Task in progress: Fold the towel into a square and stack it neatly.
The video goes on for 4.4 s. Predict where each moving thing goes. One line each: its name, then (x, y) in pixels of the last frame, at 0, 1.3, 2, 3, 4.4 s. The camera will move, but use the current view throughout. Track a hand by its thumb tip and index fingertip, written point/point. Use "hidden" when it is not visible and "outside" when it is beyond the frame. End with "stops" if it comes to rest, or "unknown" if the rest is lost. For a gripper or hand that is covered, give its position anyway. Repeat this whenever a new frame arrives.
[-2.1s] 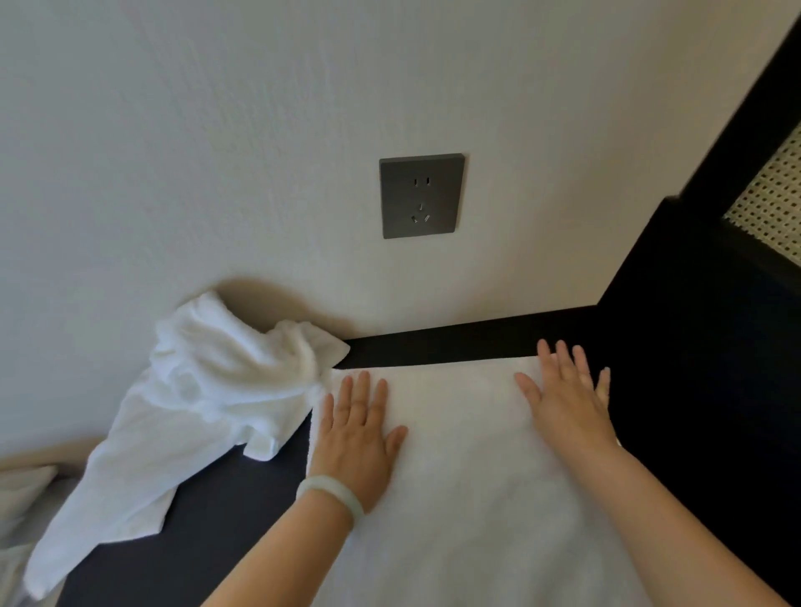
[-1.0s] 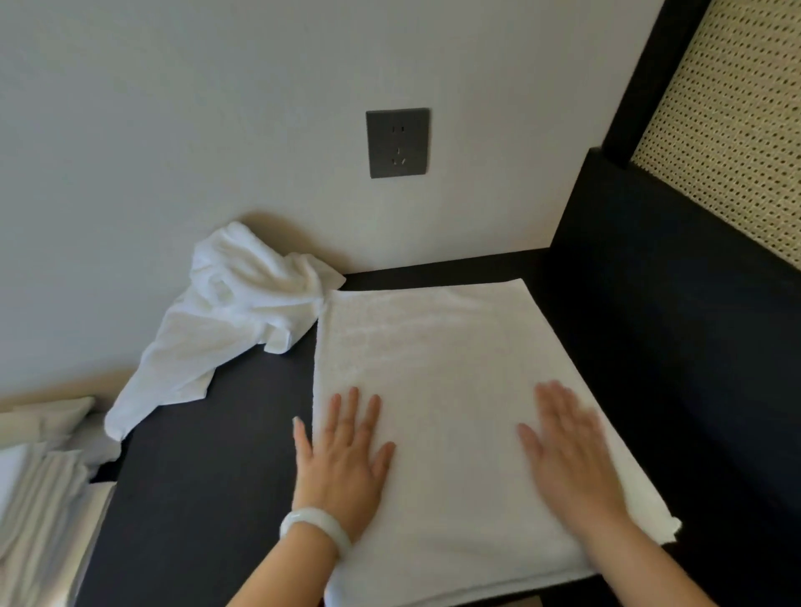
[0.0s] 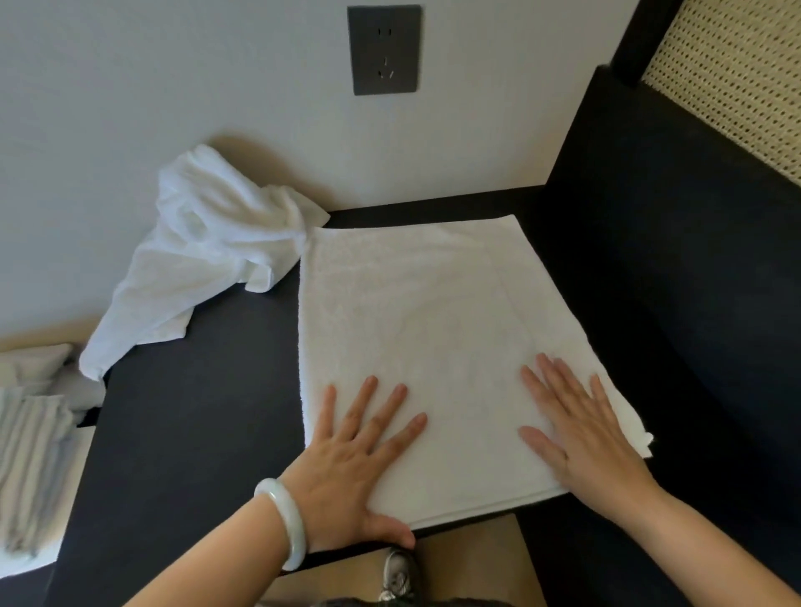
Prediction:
white towel: (441, 350) (444, 351) (435, 406) (419, 379) (419, 379)
left hand: (417, 538)/(423, 414) (368, 326)/(369, 285) (310, 342)/(292, 349) (320, 337)/(307, 300) (382, 359)/(373, 314)
right hand: (524, 426)/(530, 366) (449, 312)/(449, 282) (509, 333)/(529, 342) (487, 290)/(494, 267) (489, 353)/(508, 306)

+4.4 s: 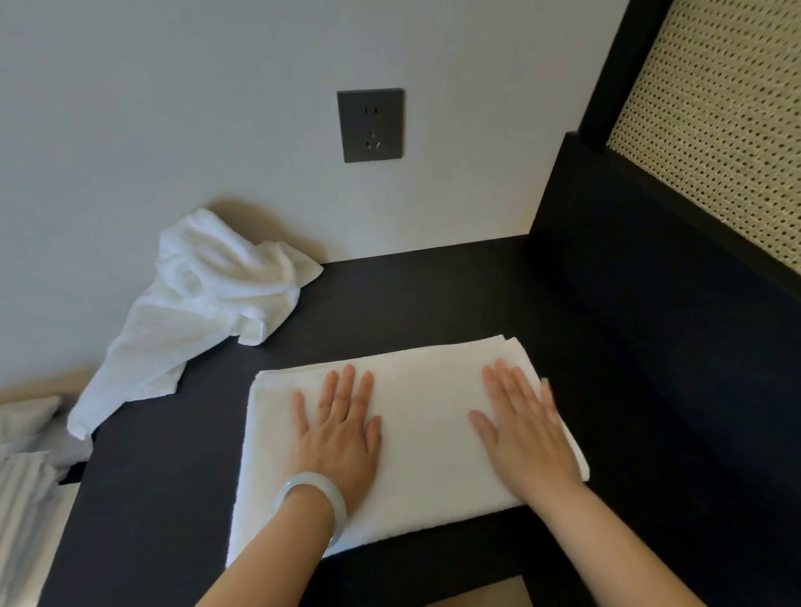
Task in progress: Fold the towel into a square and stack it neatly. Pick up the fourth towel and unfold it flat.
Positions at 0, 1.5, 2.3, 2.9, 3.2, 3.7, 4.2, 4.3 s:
white towel: (407, 438) (407, 438) (388, 441) outside outside outside outside outside
left hand: (371, 415)/(362, 369) (352, 423)/(335, 375) (257, 457)/(244, 456) outside outside outside outside outside
right hand: (477, 406)/(494, 358) (395, 406)/(401, 357) (475, 394)/(497, 387) (34, 438)/(99, 399) outside outside outside outside/(8, 507)

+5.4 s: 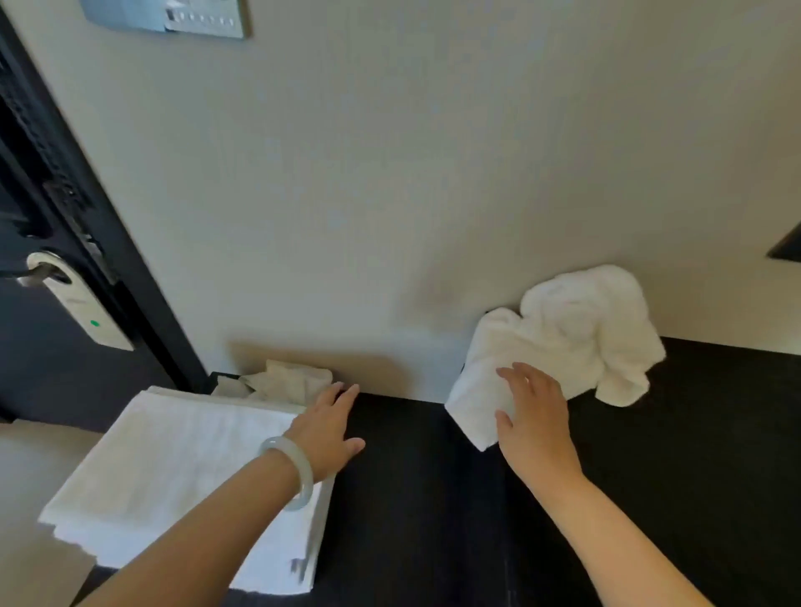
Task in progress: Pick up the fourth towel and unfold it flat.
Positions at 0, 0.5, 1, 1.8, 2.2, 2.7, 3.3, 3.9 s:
white towel: (561, 344) (561, 344) (688, 434) (743, 304) (745, 395) (656, 389) (643, 386) (788, 419)
left hand: (364, 435)/(357, 377) (542, 439)/(543, 400) (661, 408)/(660, 425) (741, 60)/(697, 120) (746, 428)/(731, 430) (580, 362)/(562, 334) (586, 306)/(577, 319) outside
right hand: (498, 407)/(502, 363) (596, 429)/(581, 394) (781, 499)/outside outside outside outside (800, 306)/(780, 306) outside

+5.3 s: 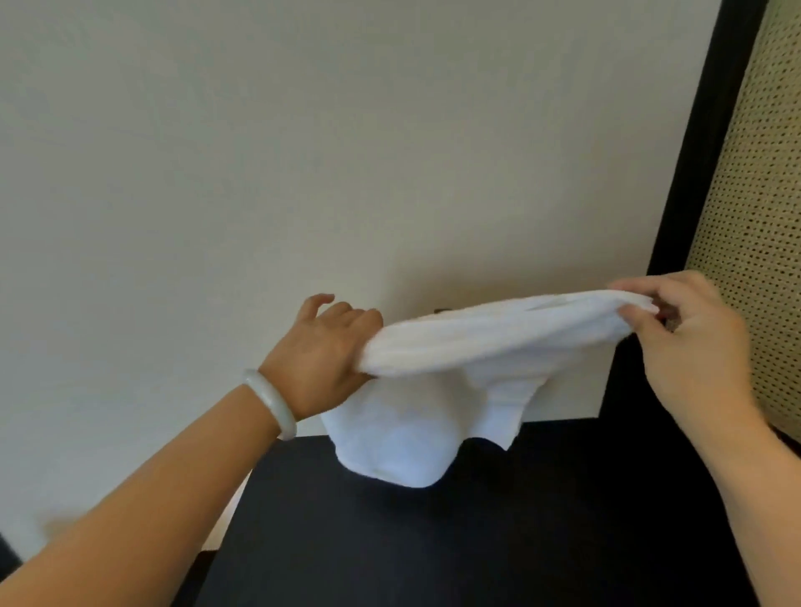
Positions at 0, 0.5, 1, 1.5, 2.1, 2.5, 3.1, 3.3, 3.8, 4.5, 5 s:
white towel: (451, 369) (432, 515) (433, 529) (432, 533) (424, 383) (427, 315) (419, 319) (420, 470) (426, 550) (424, 552) (423, 556)
left hand: (374, 366)/(370, 339) (322, 599)/(358, 582) (362, 599)/(351, 581) outside (275, 296)/(289, 281) (231, 210)/(247, 208) (250, 251)/(254, 259) (287, 494)/(288, 498) outside outside outside
right hand: (621, 308)/(607, 287) (571, 511)/(556, 501) (535, 546)/(524, 531) (553, 558)/(547, 539) (567, 298)/(567, 287) (595, 208)/(594, 199) (599, 297)/(599, 278) (551, 482)/(552, 485) outside outside outside

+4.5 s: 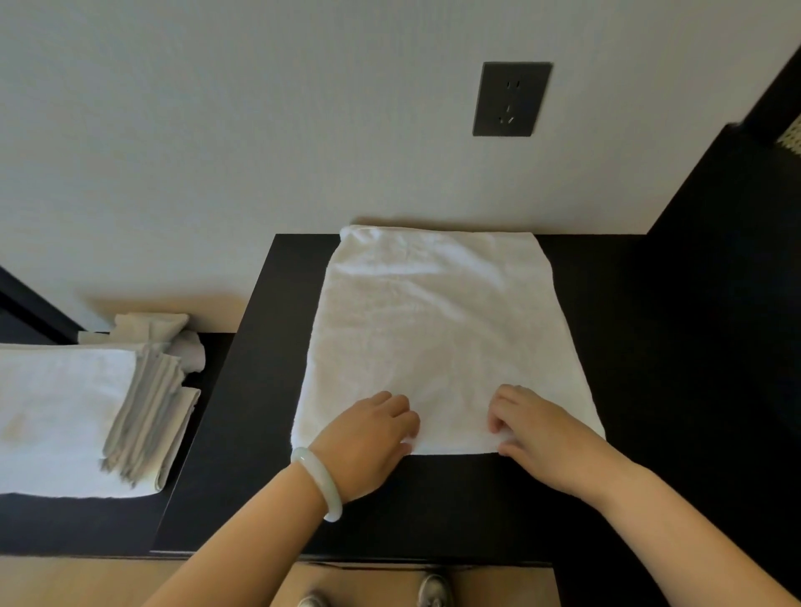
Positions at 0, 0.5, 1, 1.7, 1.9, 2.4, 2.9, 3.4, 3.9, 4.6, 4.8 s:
white towel: (442, 335) (440, 339) (445, 385) (442, 339) (438, 343) (444, 351) (440, 354) (443, 366) (443, 385) stops
left hand: (418, 437)/(424, 426) (403, 399)/(404, 399) (381, 419)/(371, 368) (368, 316)/(364, 297) (340, 284)/(332, 277) (338, 258)/(350, 252) (347, 252)/(334, 250) (341, 257)/(339, 251) (416, 278)/(414, 258) (409, 298)/(401, 267) (397, 289)/(377, 259)
right hand: (491, 441)/(486, 434) (483, 407)/(476, 406) (495, 396)/(500, 355) (489, 289)/(481, 305) (508, 266)/(521, 260) (508, 267)/(524, 267) (524, 264)/(520, 251) (523, 261)/(525, 257) (450, 268)/(450, 244) (496, 280)/(512, 257) (531, 266)/(559, 253)

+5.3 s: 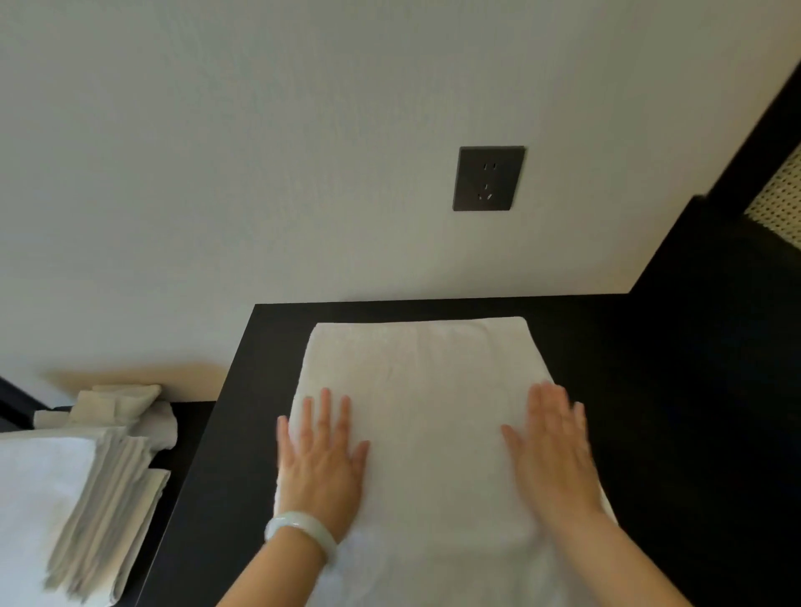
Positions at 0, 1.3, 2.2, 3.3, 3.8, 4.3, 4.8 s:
white towel: (432, 457) (435, 432) (438, 506) (416, 489) (413, 489) (422, 500) (422, 500)
left hand: (364, 436)/(340, 392) outside/(367, 562) (282, 411)/(286, 421) (506, 505)/(514, 448) (507, 503)/(515, 444) (503, 498)/(512, 440) (464, 473)/(463, 418)
right hand: (507, 419)/(542, 383) (574, 596)/(523, 546) (543, 414)/(536, 404) (598, 505)/(597, 494) (571, 522)/(605, 522) (523, 513)/(552, 458) (520, 452)/(534, 406)

